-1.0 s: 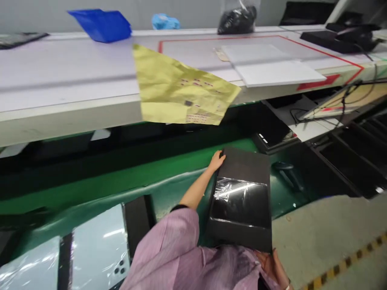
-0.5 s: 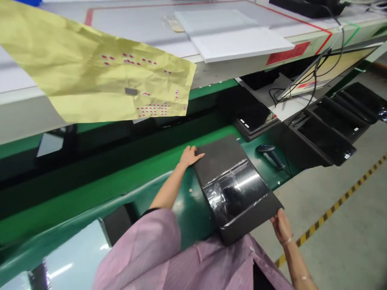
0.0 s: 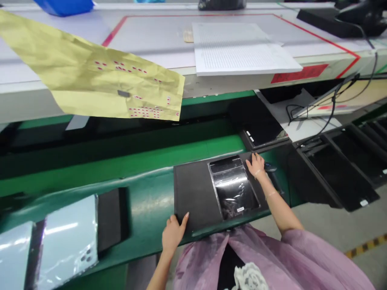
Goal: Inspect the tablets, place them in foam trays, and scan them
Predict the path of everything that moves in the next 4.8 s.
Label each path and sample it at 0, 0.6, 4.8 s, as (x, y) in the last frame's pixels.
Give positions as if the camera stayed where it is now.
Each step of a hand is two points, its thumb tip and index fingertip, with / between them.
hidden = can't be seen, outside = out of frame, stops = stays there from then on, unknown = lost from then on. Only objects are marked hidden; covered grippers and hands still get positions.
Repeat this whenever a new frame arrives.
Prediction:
dark tablet in plastic film: (233, 187) (238, 186) (265, 181)
left hand: (185, 214)/(177, 220) (236, 192)/(226, 185) unknown
right hand: (246, 160)/(249, 155) (245, 165)/(243, 170) (304, 181)/(300, 165)

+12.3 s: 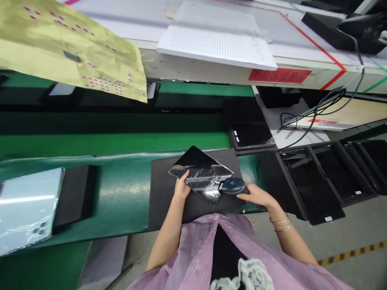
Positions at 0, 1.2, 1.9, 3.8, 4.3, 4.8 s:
flat black foam sheet: (190, 197) (190, 197) (190, 197) (219, 188) (336, 202) (329, 176)
dark tablet in plastic film: (201, 173) (224, 175) (223, 179) (198, 187) (306, 203) (309, 177)
dark tablet in plastic film: (311, 184) (323, 188) (307, 212) (246, 187) (385, 194) (354, 168)
handheld barcode scanner: (233, 186) (255, 175) stops
left hand: (190, 172)/(188, 170) (215, 160)/(213, 159) (215, 162)/(211, 162) unknown
right hand: (238, 196)/(236, 191) (321, 207)/(329, 212) (307, 243)/(306, 240) (261, 187)/(258, 188) outside/(376, 191) (363, 167)/(359, 163)

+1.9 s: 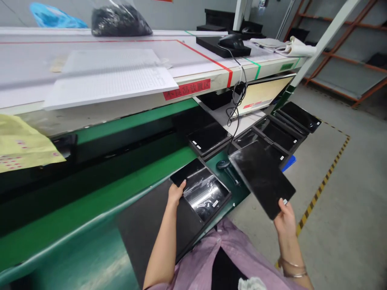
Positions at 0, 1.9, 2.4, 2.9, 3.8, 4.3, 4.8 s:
flat black foam sheet: (160, 224) (192, 200) (279, 158) (274, 141) (272, 144) stops
dark tablet in plastic film: (201, 189) (171, 213) (263, 171) (264, 148) (266, 146) stops
dark tablet in plastic film: (262, 176) (216, 184) (299, 136) (283, 127) (276, 130) (276, 130) hidden
dark tablet in plastic film: hidden hidden (202, 191) (202, 191) (202, 191) (196, 196) (164, 222)
right hand: (277, 198)/(278, 196) (231, 177)/(230, 179) (306, 136)/(300, 136) (290, 124)/(287, 122) (254, 168)/(248, 166) (207, 189)/(209, 180) (176, 204)/(181, 190)

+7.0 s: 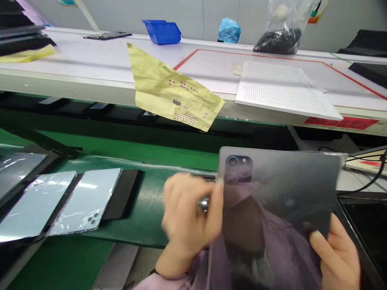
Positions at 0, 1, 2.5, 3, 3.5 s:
dark tablet in plastic film: (275, 222) (248, 211) hidden hidden (234, 235)
dark tablet in plastic film: (204, 203) (180, 209) hidden (276, 221) (222, 265)
left hand: (209, 177)/(211, 178) (180, 201)/(176, 193) unknown
right hand: (305, 228)/(305, 204) (260, 198)/(260, 194) unknown

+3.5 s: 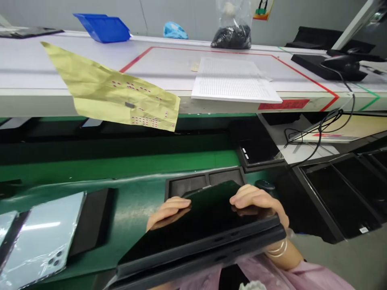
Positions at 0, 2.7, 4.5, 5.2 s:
dark tablet in plastic film: (203, 222) (202, 226) (228, 216) (236, 198)
dark tablet in plastic film: (203, 254) (206, 269) (222, 248) (194, 207)
left hand: (170, 222)/(173, 211) (182, 223)/(172, 219) (157, 211)/(170, 199) (186, 206)/(185, 203)
right hand: (265, 226)/(255, 207) (257, 234)/(254, 221) (256, 250)/(252, 250) (250, 197)/(249, 200)

